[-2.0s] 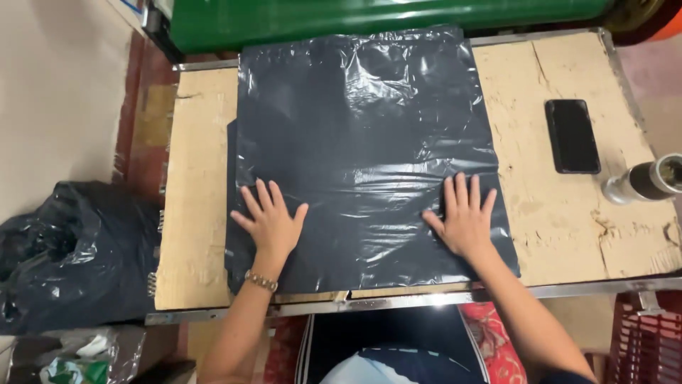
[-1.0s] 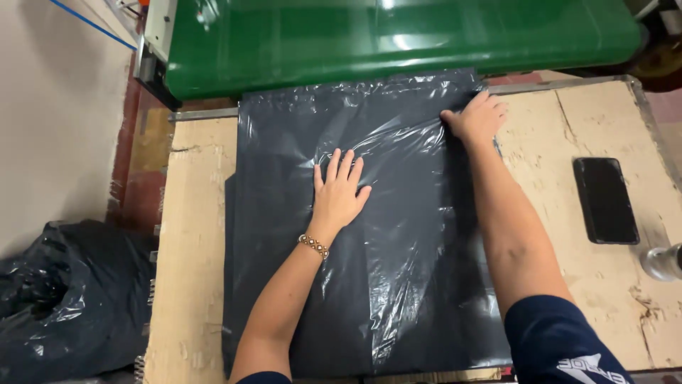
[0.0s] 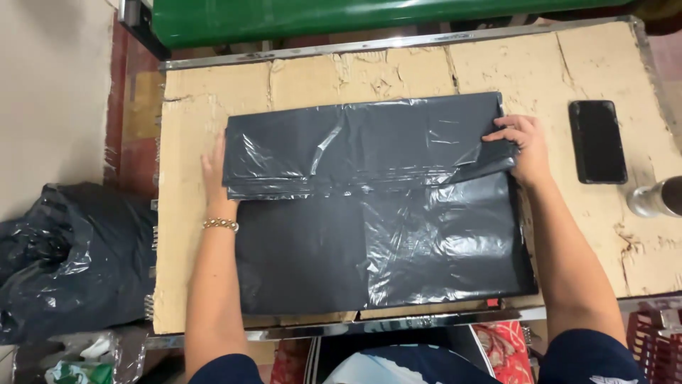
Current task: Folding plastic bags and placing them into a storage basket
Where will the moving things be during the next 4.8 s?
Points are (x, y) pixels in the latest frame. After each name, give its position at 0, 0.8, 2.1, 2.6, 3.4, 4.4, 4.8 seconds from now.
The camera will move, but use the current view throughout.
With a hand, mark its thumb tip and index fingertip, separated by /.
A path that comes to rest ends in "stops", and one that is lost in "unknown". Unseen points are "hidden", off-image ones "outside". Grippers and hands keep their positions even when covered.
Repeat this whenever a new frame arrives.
black plastic bag: (373, 203) (383, 205) (375, 219) (375, 217) (378, 217) (431, 221) (443, 226)
left hand: (243, 158)/(237, 133) (260, 121)/(255, 112) (365, 248)/(358, 216) (378, 196)/(379, 178) (289, 285)/(283, 283) (364, 215)/(353, 224) (392, 201)/(384, 192)
right hand: (495, 143)/(487, 139) (475, 104)/(475, 94) (377, 257)/(386, 213) (377, 191)/(386, 164) (349, 301)/(347, 255) (445, 279)/(444, 271) (453, 275)/(488, 242)

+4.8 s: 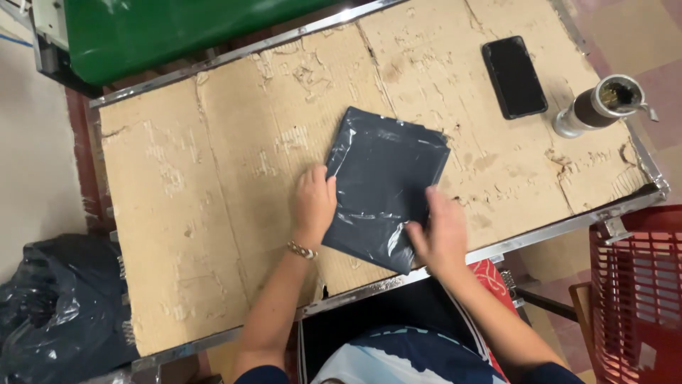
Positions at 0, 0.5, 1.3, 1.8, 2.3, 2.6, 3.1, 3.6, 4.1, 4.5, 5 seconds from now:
black plastic bag: (384, 188) (380, 184) outside outside outside outside outside (675, 321) (654, 297) (681, 307) outside
left hand: (334, 177)/(324, 170) (343, 170)/(334, 159) (468, 265)/(473, 249) (656, 361)/(675, 348) (614, 334)/(628, 322) (613, 332)/(623, 323) outside (671, 258)/outside (668, 264)/outside outside (664, 376)/outside
right hand: (403, 232)/(425, 192) (377, 254)/(380, 206) outside outside outside outside outside outside/(680, 366) (667, 333)/(667, 339) (681, 339)/outside outside

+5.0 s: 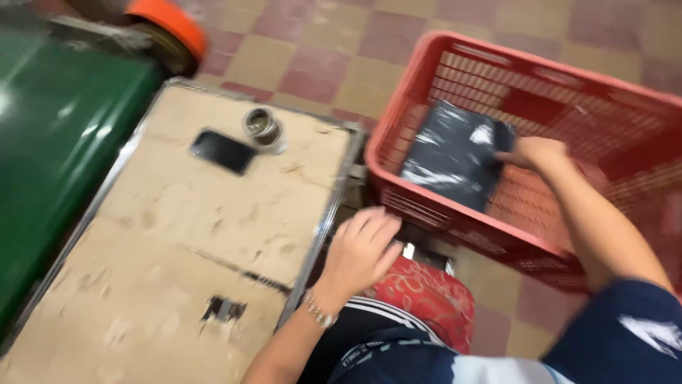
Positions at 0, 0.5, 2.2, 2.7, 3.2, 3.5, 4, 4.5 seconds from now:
black plastic bag: (456, 155) (411, 180) hidden hidden hidden hidden hidden hidden
black plastic bag: hidden hidden outside outside outside (91, 350) (125, 347) (142, 348)
left hand: (402, 242)/(399, 220) (161, 374)/(141, 362) (20, 331)/(52, 327) outside outside outside outside outside
right hand: (493, 151)/(516, 150) (225, 291)/(215, 279) (166, 307)/(160, 310) (169, 258)/(153, 231) (226, 274)/(230, 275) (213, 250)/(225, 237) (281, 266)/(270, 241) outside/(230, 369)

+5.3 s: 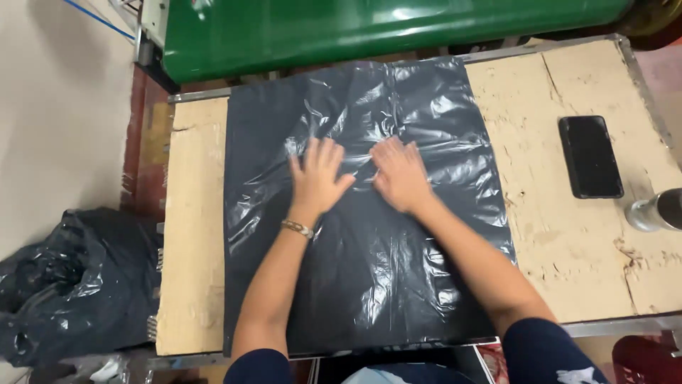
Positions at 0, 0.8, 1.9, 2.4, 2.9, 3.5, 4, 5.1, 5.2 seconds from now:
black plastic bag: (364, 208) (367, 211) (370, 241) (367, 244) (370, 256) (373, 208) (368, 204) (364, 233) (366, 240)
left hand: (352, 180)/(341, 147) (320, 157)/(309, 130) (263, 158)/(256, 135) (203, 219)/(213, 222) (242, 317)/(249, 333) (253, 136)/(248, 127) (266, 197)/(260, 176) (200, 251)/(217, 247) (226, 283)/(230, 290)
right hand: (375, 174)/(370, 149) (453, 104)/(458, 92) (452, 142)/(442, 121) (515, 191)/(512, 189) (504, 281)/(498, 283) (464, 108)/(466, 96) (460, 176)/(457, 152) (530, 216)/(523, 224) (512, 257)/(515, 262)

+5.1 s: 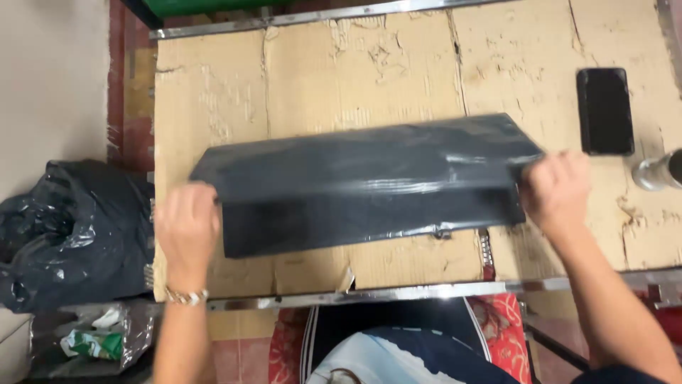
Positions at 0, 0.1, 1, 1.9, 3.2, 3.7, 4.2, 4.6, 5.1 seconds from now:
black plastic bag: (368, 183) (369, 193) (360, 193) (415, 200) outside outside outside outside outside
left hand: (195, 197)/(212, 194) (224, 232)/(228, 239) (260, 207)/(229, 182) (336, 203)/(328, 215) (475, 256)/(483, 244) (401, 195)/(403, 193) (396, 198)/(397, 194) (391, 199)/(391, 195) (398, 203)/(397, 199)
right hand: (541, 169)/(532, 178) (515, 212)/(517, 217) (457, 160)/(482, 128) (425, 249)/(418, 240) outside outside outside outside (670, 368)/outside

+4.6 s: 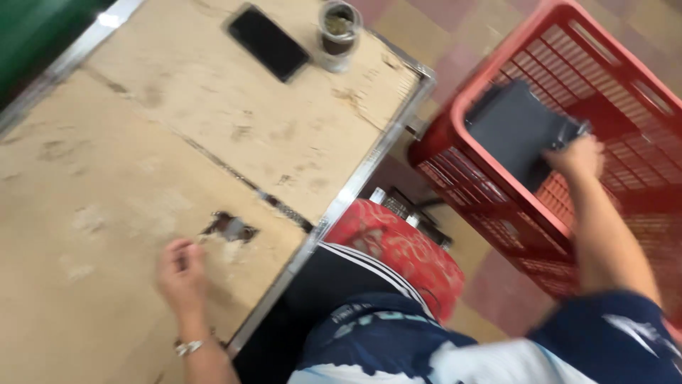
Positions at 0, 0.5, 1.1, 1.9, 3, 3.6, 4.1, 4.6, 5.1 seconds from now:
black plastic bag: (520, 133) (496, 111) hidden hidden hidden hidden hidden hidden hidden
left hand: (192, 247)/(190, 244) (185, 251)/(182, 248) (186, 244)/(182, 242) (57, 279)/(58, 276) (77, 281)/(51, 280) (80, 277)/(64, 277) (12, 223)/(7, 226) outside outside
right hand: (539, 153)/(582, 139) (489, 153)/(478, 119) (334, 139)/(329, 109) (187, 182)/(180, 174) (188, 179)/(181, 175) (187, 179)/(180, 177) (185, 181)/(179, 178) (182, 184)/(179, 183) (182, 186)/(177, 183)

